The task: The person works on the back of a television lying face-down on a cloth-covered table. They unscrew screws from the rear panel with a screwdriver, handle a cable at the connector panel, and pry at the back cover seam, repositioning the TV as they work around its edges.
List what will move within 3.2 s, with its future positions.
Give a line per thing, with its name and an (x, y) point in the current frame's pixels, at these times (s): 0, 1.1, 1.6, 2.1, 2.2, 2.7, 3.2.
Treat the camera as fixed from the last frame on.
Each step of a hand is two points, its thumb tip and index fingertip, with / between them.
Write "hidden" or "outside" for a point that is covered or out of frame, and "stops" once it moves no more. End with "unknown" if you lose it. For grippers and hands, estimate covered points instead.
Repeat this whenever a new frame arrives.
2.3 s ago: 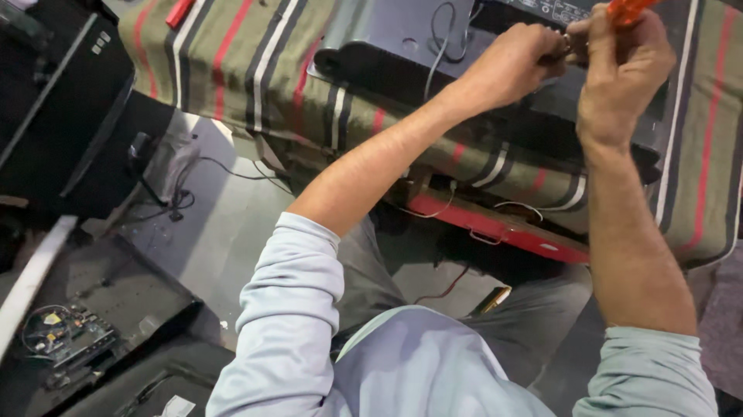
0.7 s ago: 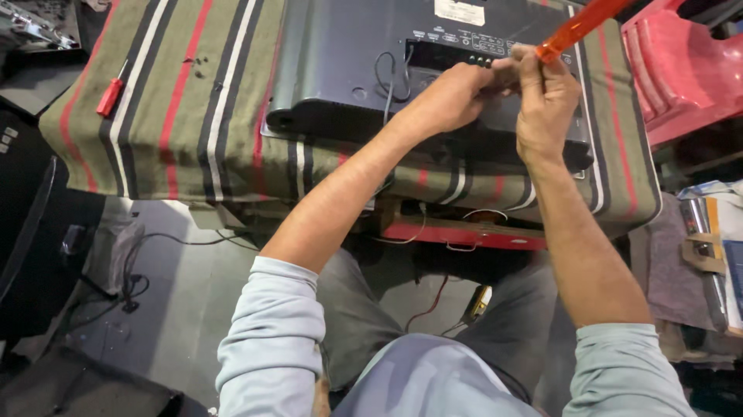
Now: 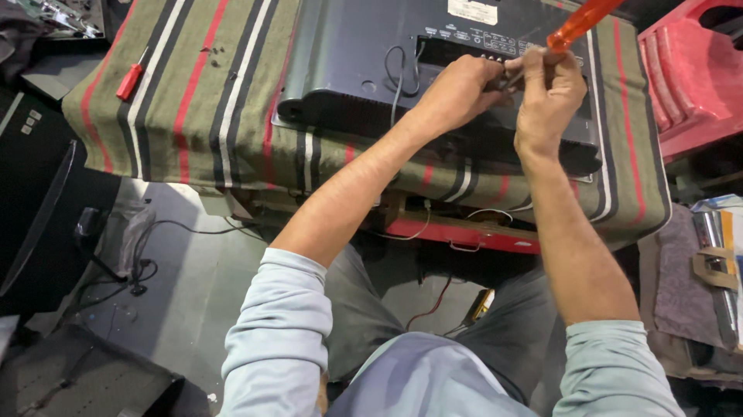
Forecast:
large orange-handled screwdriver: (562, 39) outside outside outside outside (361, 17) (295, 9)
left hand: (506, 99)/(500, 84) (281, 60)/(275, 53) (309, 117)/(271, 90) (316, 129)/(277, 104) (315, 129)/(275, 106) (314, 131)/(275, 108) (311, 131)/(291, 104)
right hand: (531, 50)/(530, 56) outside outside outside outside outside (288, 7)/outside

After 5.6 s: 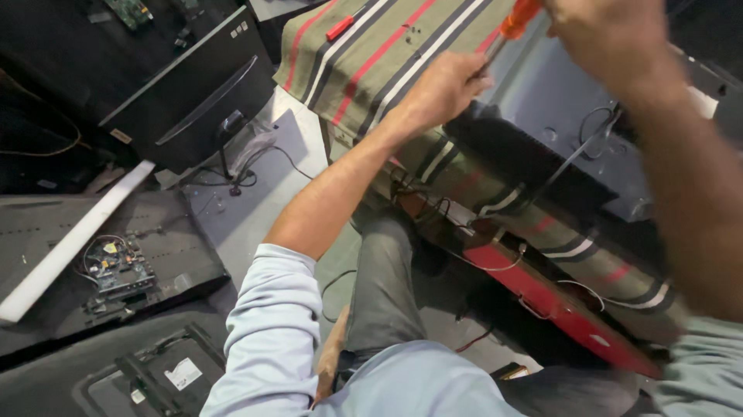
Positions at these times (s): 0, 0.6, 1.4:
large orange-handled screwdriver: (517, 21) (520, 32) (519, 38)
left hand: (490, 81)/(478, 80) (451, 107)/(456, 102) (450, 103)/(456, 105)
right hand: (544, 3)/(544, 13) (503, 41)/(496, 42) (501, 45)/(497, 48)

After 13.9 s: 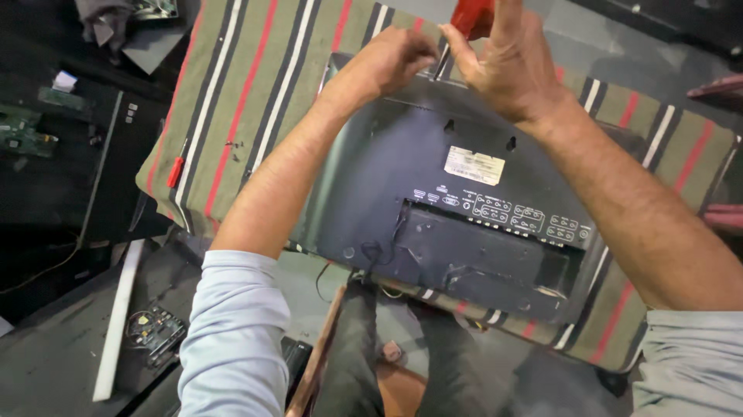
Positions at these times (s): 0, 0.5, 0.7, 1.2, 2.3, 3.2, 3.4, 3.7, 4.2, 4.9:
large orange-handled screwdriver: (467, 21) (472, 26) (469, 34) (458, 56) hidden (447, 41) (456, 33) (471, 21) (459, 37) (469, 40)
left hand: (428, 64)/(431, 56) (430, 61)/(438, 52) (426, 73)/(437, 61) (431, 76)/(446, 65) (446, 67)/(460, 59) (448, 71)/(449, 63) (444, 72)/(447, 66) (450, 73)/(456, 63) (438, 76)/(445, 67) (441, 78)/(451, 68)
right hand: (451, 34)/outside (451, 44)/outside (451, 52)/outside (440, 63)/(464, 33) (440, 45)/(474, 24) (448, 39)/(464, 7) (437, 36)/(451, 3) (438, 21)/outside (435, 48)/(448, 39) (444, 52)/(446, 44)

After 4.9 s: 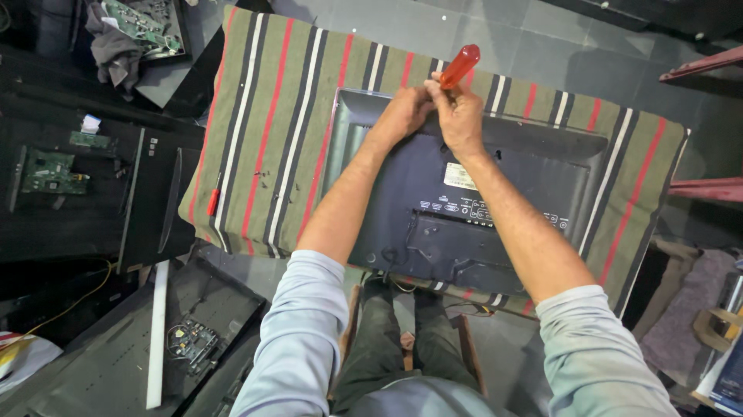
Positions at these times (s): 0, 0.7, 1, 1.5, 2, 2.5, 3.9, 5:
large orange-handled screwdriver: (453, 74) (475, 73) (575, 92) (586, 114) (572, 113) (558, 125) (562, 103) (548, 97)
left hand: (432, 103)/(440, 94) (432, 105)/(438, 95) (453, 95)/(463, 92) (508, 98)/(521, 97) (510, 103)/(523, 99) (506, 116)/(518, 109) (531, 119)/(530, 116) (518, 121)/(515, 118)
right hand: (434, 85)/(434, 78) (452, 81)/(449, 70) (536, 91)/(526, 90) (557, 113)/(552, 112) (547, 115)/(542, 111) (536, 124)/(534, 119) (550, 108)/(573, 85) (528, 104)/(541, 98)

